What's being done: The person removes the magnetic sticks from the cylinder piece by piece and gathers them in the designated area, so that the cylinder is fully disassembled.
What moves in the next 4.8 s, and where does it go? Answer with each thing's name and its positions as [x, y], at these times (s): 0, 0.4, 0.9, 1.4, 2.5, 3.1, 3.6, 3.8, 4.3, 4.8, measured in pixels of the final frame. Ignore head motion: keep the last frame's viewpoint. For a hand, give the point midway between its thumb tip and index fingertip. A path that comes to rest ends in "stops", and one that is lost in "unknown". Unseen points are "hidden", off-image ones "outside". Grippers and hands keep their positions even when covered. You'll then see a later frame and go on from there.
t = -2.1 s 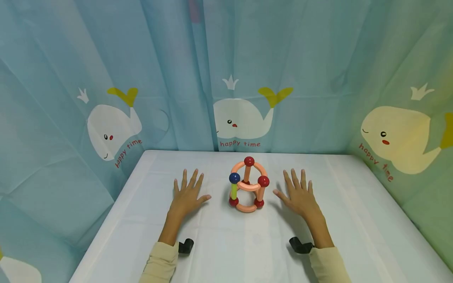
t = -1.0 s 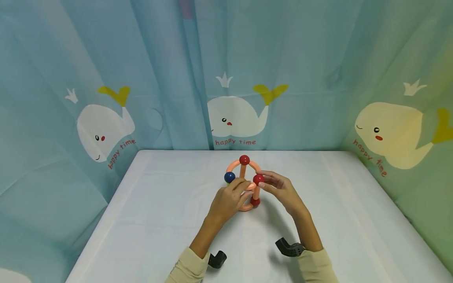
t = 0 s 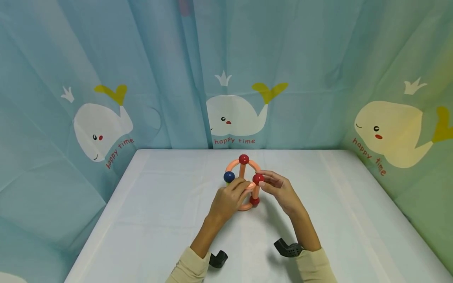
curved peach magnetic stick: [232, 164] [232, 164] [232, 164] [232, 164] [232, 164] [232, 164] [234, 163] [232, 164] [226, 170] [225, 176]
blue magnetic ball: [229, 177] [229, 177] [229, 177] [229, 177] [229, 177] [233, 177] [232, 177] [233, 178] [238, 184] [240, 183]
lime green magnetic stick: [229, 190] [229, 190] [229, 190] [229, 190] [229, 190] [229, 190] [230, 191] [230, 191] [237, 197] [239, 197]
left hand: [259, 188] [259, 188] [260, 188] [262, 190] [257, 189] [242, 174] [242, 176] [242, 177] [248, 183] [250, 185]
right hand: [267, 178] [267, 178] [267, 179] [268, 177] [263, 179] [259, 200] [258, 198] [259, 198] [260, 188] [258, 183]

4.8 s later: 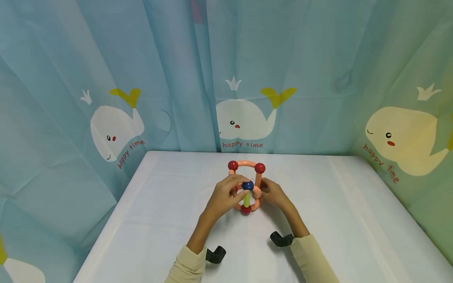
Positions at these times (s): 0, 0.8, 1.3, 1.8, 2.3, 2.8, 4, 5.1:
curved peach magnetic stick: [257, 192] [257, 190] [257, 189] [259, 190] [261, 191] [267, 192] [283, 199] [283, 196]
right hand: [266, 187] [261, 191] [259, 192] [263, 192] [264, 193] [269, 190] [291, 192] [293, 189]

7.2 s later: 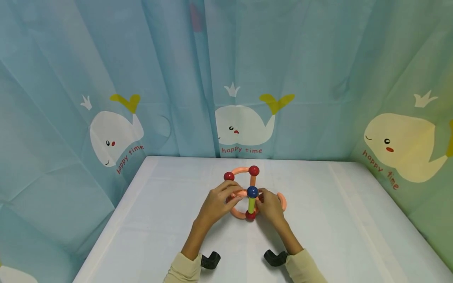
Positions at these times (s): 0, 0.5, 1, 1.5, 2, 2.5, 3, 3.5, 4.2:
right hand: [266, 196] [266, 189] [262, 186] stops

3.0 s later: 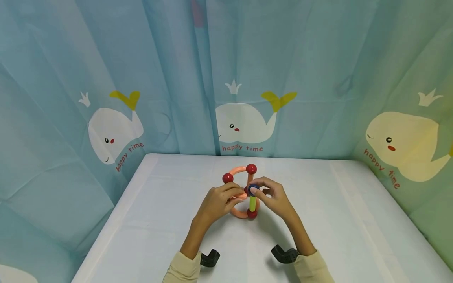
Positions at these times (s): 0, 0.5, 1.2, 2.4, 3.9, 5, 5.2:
blue magnetic ball: [253, 189] [254, 190] [255, 190] [255, 192] [258, 188] [275, 169] [274, 164]
left hand: [252, 197] [252, 199] [250, 199] [263, 204] [265, 202] [266, 204] [265, 206]
right hand: [260, 188] [260, 189] [262, 188] [261, 193] [266, 189] [281, 169] [281, 164]

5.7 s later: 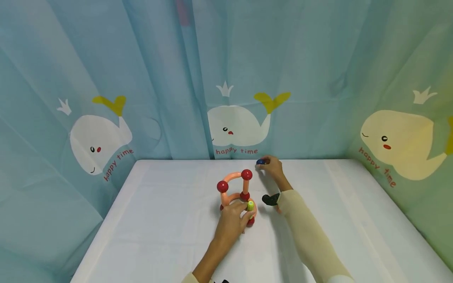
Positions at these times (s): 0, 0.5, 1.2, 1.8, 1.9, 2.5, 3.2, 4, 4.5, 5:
left hand: [262, 211] [262, 210] [262, 209] [263, 212] [263, 212] [264, 211] [263, 210] [259, 222] stops
right hand: [269, 163] [267, 162] [269, 162] [275, 157] [276, 158] [267, 184] [259, 204] [257, 208] [258, 215] [259, 214]

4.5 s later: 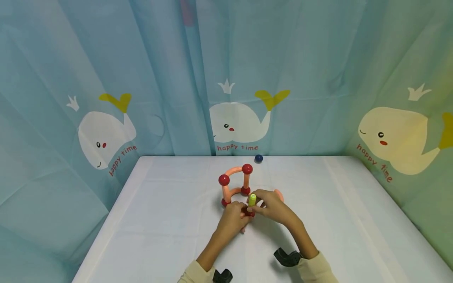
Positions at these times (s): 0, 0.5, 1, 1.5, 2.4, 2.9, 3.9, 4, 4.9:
lime green magnetic stick: [252, 202] [253, 201] [254, 201] [255, 198] [256, 195] [264, 187] [307, 184] [312, 186] [325, 195]
right hand: [258, 208] [259, 207] [260, 207] [260, 205] [262, 199] [269, 190] [314, 183] [321, 186] [336, 199]

